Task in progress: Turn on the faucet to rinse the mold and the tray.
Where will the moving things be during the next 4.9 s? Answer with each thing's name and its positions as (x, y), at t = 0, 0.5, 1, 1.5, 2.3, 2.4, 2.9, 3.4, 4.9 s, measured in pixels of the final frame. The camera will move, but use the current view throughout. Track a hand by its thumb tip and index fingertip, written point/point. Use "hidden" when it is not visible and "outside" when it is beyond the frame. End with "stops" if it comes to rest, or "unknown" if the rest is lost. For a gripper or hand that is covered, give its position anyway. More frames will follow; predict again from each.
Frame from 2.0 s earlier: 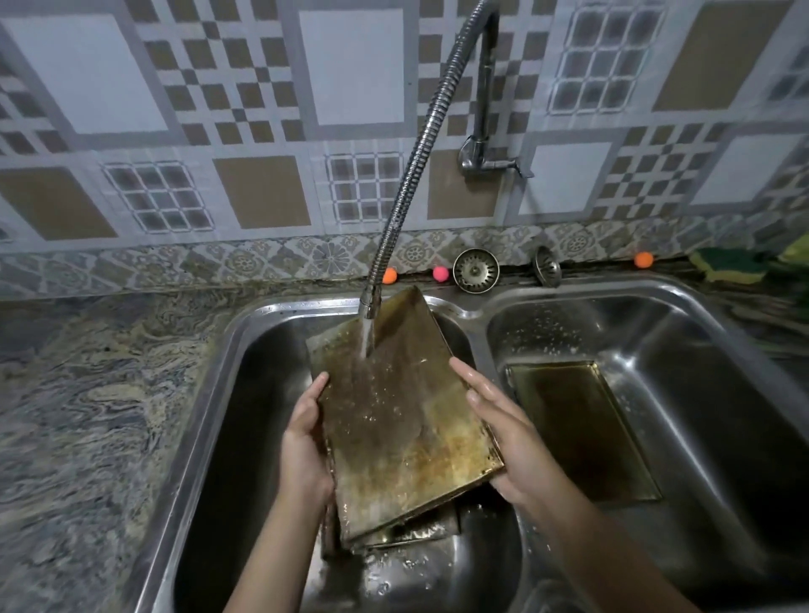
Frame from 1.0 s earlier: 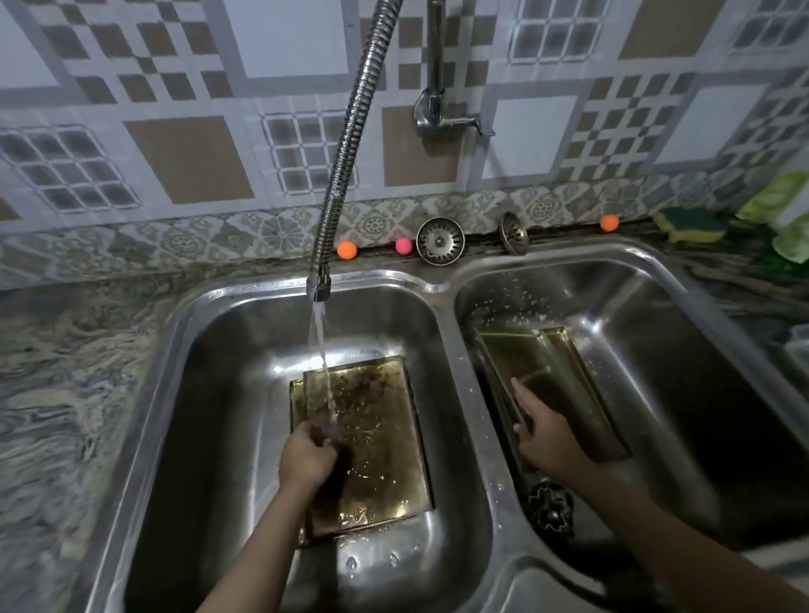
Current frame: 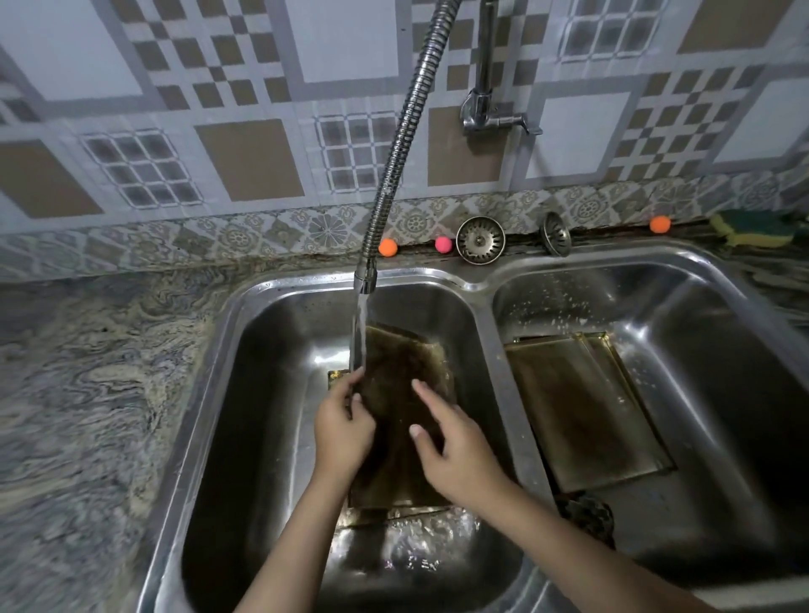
dark-stained metal baking tray: (398, 417) (366, 383) (387, 402) (385, 405) (405, 376) (391, 378) (369, 395) (402, 400) (610, 300)
left hand: (356, 398)/(366, 370) (302, 388)/(302, 355) (332, 392)/(337, 362) (327, 390)/(332, 360) (365, 358)/(375, 333) (381, 353)/(392, 326) (340, 357)/(324, 328) (343, 369)/(323, 324) (361, 426)/(357, 409)
right hand: (409, 426)/(410, 375) (345, 420)/(329, 370) (389, 347)/(408, 307) (356, 387)/(358, 343) (429, 395)/(415, 364) (417, 418)/(390, 392) (395, 384)/(399, 328) (404, 335)/(421, 285) (645, 316)/(691, 243)

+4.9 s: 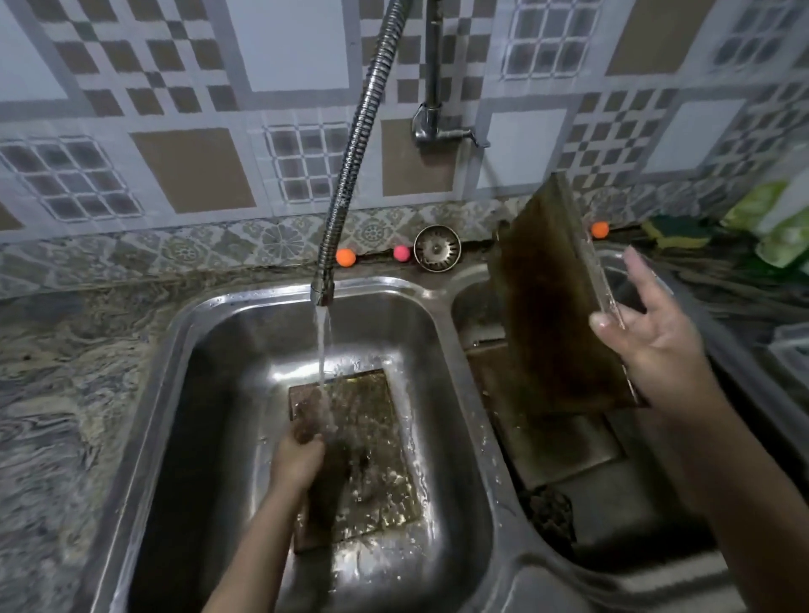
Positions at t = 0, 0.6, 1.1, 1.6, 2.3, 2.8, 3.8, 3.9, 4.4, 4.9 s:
dark-stained metal baking tray: (559, 303) (540, 406) stops
gold-rimmed metal baking tray: (354, 455) (353, 456) (357, 457) (370, 449) (348, 408) (354, 424) (357, 391) (322, 396) (369, 422) (359, 402)
left hand: (325, 442)/(320, 425) (308, 475)/(305, 435) (310, 451)/(308, 421) (303, 430)/(308, 397) (274, 409)/(271, 377) (285, 413)/(283, 382) (324, 373)/(316, 337) (329, 365)/(330, 340) (308, 402)/(300, 364) (305, 387)/(294, 349)
right hand: (590, 317)/(625, 248) (500, 431)/(516, 377) (474, 388)/(488, 337) (357, 402)/(373, 357) (314, 463)/(288, 414) (334, 372)/(343, 328) (363, 426)/(350, 380) (342, 459)/(330, 410) (339, 356)/(357, 305) (296, 398)/(299, 338)

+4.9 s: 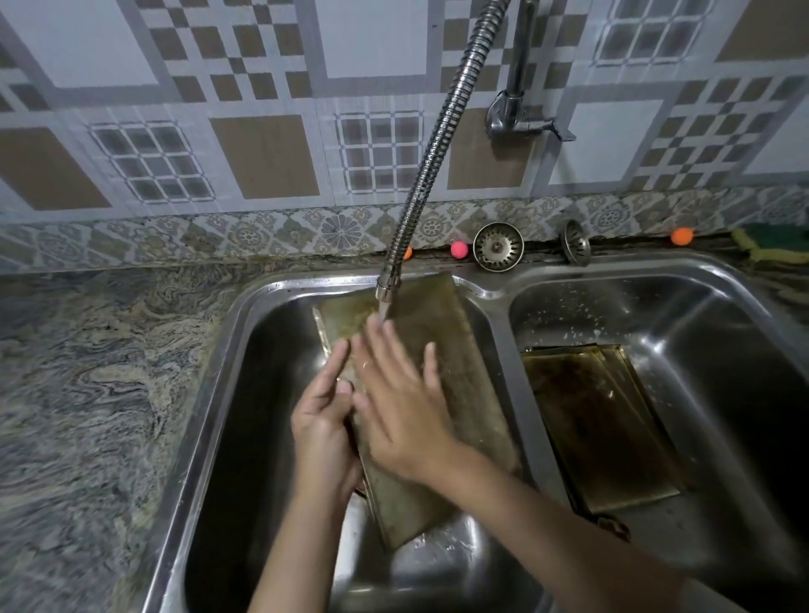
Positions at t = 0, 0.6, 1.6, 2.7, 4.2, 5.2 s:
gold-rimmed metal baking tray: (417, 404) (359, 404) (503, 371) (611, 421) stops
flexible chrome faucet hose: (439, 139) (439, 139) (439, 139) (439, 139) (487, 58) (619, 254)
chrome faucet handle: (561, 131) (561, 131) (561, 131) (561, 131) (557, 101) (554, 113)
left hand: (362, 382)/(355, 343) (304, 383)/(288, 344) (413, 303)/(414, 292) (570, 423)/(531, 383) (442, 166)/(455, 119) (668, 523)/(642, 503)
right hand: (354, 393)/(359, 331) (377, 445)/(358, 388) (604, 369)/(594, 318) (556, 438)/(539, 407) (573, 65)/(555, 68) (674, 569)/(647, 536)

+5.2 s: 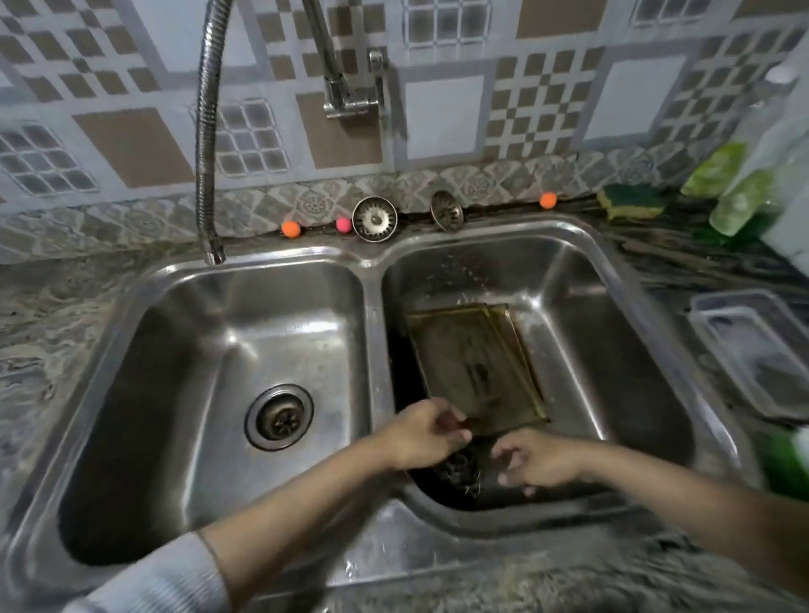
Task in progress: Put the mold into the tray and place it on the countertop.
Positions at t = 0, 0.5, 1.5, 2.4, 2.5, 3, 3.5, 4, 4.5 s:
gold-rimmed metal baking tray: (474, 369) (474, 369) (474, 369) (473, 361) (473, 360) (489, 357) (488, 356) (494, 345) (506, 279)
bunch of metal cookie molds: (460, 470) (473, 465) (476, 452) (481, 394) (480, 394) (493, 387) (493, 387) (495, 375) (504, 316)
left hand: (472, 438)/(464, 427) (468, 486)/(462, 465) (491, 486)/(464, 451) (482, 403)/(434, 353) (493, 406)/(422, 356) (501, 374)/(446, 342) (493, 419)/(433, 343) (505, 417)/(480, 355) (513, 367)/(489, 283)
right hand: (495, 480)/(490, 460) (476, 481)/(482, 442) (499, 477)/(468, 443) (504, 398)/(510, 356) (505, 397)/(515, 350) (505, 393)/(525, 356) (508, 416)/(520, 357) (508, 378)/(515, 338) (514, 325)/(524, 272)

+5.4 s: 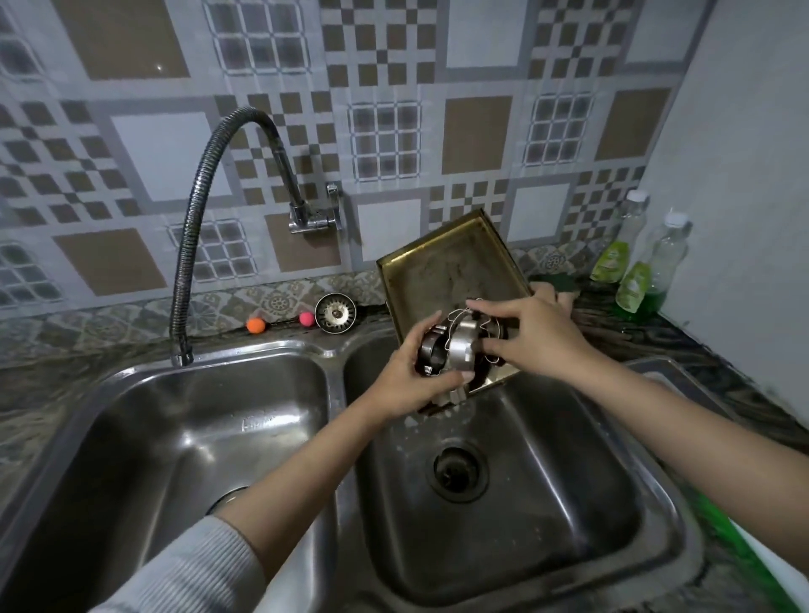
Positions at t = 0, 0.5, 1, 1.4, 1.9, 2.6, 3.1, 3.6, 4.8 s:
gold-rimmed metal baking tray: (458, 303) (457, 305) (463, 352) (464, 343) (460, 266) (465, 237) (462, 173) (441, 163) (429, 116)
bunch of metal cookie molds: (458, 349) (452, 346) (446, 369) (450, 375) (451, 320) (448, 290) (455, 263) (443, 258) (439, 241)
left hand: (463, 382)/(445, 318) (452, 370)/(441, 316) (453, 388)/(438, 340) (461, 422)/(434, 334) (473, 376)/(430, 284) (463, 311)/(427, 253) (469, 282)/(424, 226) (462, 279)/(412, 221) (461, 260)/(402, 201)
right hand: (476, 338)/(465, 294) (451, 326)/(465, 298) (461, 339)/(464, 351) (458, 373)/(472, 356) (459, 326)/(469, 278) (461, 300)/(471, 246) (461, 279)/(466, 212) (452, 281)/(450, 210) (449, 262)/(440, 184)

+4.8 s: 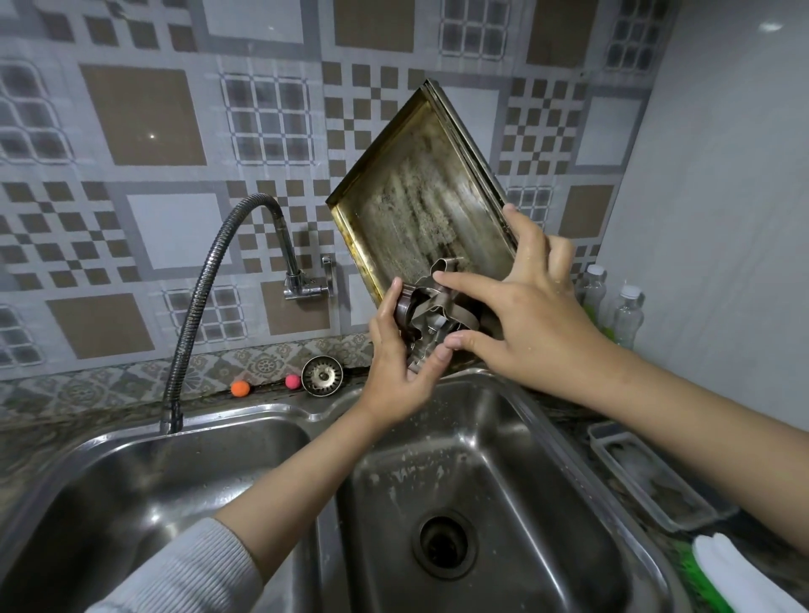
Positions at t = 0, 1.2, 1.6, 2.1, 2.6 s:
gold-rimmed metal baking tray: (423, 215) outside outside outside outside
bunch of metal cookie molds: (432, 316) outside outside outside outside
left hand: (452, 334)/(398, 279) outside outside outside outside
right hand: (442, 336)/(433, 269) outside outside outside outside

